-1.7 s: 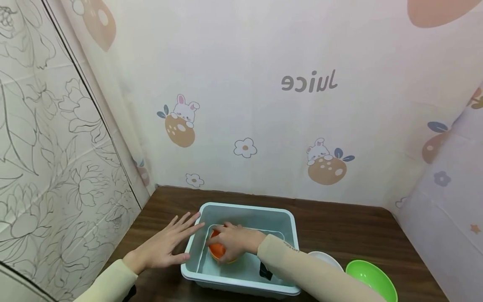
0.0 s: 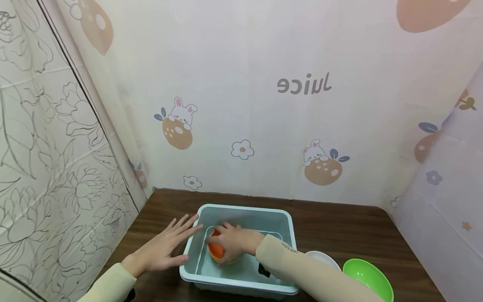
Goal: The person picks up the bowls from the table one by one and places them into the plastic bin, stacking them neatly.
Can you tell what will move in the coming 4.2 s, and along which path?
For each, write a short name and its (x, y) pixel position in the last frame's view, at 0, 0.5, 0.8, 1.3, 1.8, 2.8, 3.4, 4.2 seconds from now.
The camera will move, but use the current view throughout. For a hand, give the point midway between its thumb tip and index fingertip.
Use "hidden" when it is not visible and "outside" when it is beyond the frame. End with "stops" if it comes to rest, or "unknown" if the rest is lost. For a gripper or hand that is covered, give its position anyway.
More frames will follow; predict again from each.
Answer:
right hand: (217, 256) (222, 247) (228, 233) (246, 213) (264, 208) (293, 219) (307, 231) (306, 242)

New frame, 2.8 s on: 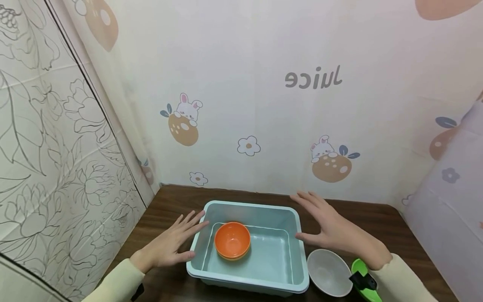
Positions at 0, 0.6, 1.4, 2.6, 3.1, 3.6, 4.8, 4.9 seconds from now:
white bowl: (330, 273) (330, 273) (330, 273) (330, 273) (330, 273) (328, 271) (333, 255) (333, 252)
right hand: (301, 217) (315, 230) (314, 241) (313, 266) (315, 271) (315, 278) (319, 262) (320, 259)

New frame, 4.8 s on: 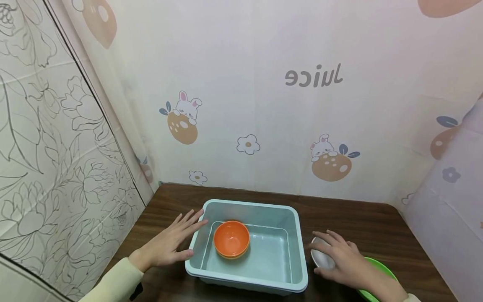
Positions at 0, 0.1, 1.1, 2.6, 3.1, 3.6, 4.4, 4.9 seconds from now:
white bowl: (332, 255) (333, 252) (337, 228) (305, 214) (292, 214) (281, 214) (265, 218) (257, 222)
right hand: (318, 262) (320, 258) (324, 233) (293, 223) (281, 223) (270, 222) (253, 229) (245, 232)

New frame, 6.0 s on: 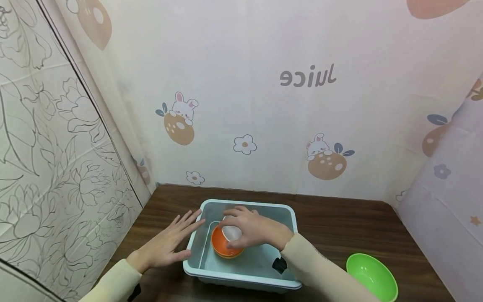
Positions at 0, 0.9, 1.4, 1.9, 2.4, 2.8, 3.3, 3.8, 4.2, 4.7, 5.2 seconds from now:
white bowl: (239, 228) (231, 233) stops
right hand: (228, 239) (220, 247) (219, 249) (220, 251) (219, 250) (220, 246) (224, 234) (235, 226) (246, 223) (260, 219) (268, 217)

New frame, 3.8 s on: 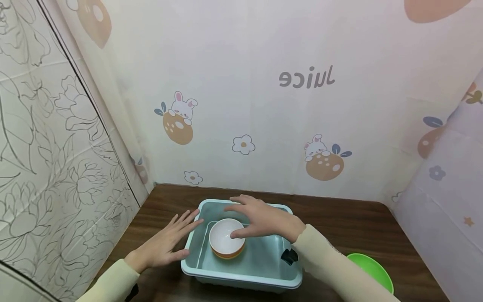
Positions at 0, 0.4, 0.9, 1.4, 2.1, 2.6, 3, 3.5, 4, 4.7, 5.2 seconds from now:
right hand: (234, 226) (244, 223) (258, 219) (267, 216) (277, 217) (291, 224) (301, 230) (323, 243) (345, 255) (353, 259) (354, 258)

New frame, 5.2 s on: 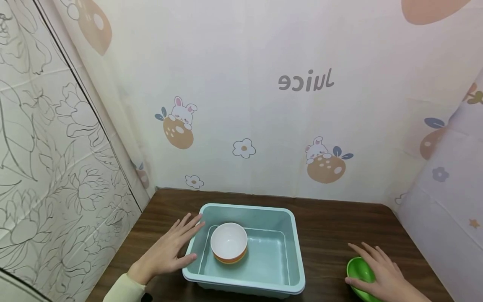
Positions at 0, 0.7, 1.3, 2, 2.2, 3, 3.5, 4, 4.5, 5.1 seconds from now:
green bowl: (372, 280) (372, 280) (372, 280) (372, 280) (371, 278) (370, 278) (369, 278) (369, 277) (365, 274) (359, 256)
right hand: (357, 262) (360, 264) (358, 269) (354, 273) (354, 275) (352, 274) (353, 277) (356, 279) (352, 276) (345, 261)

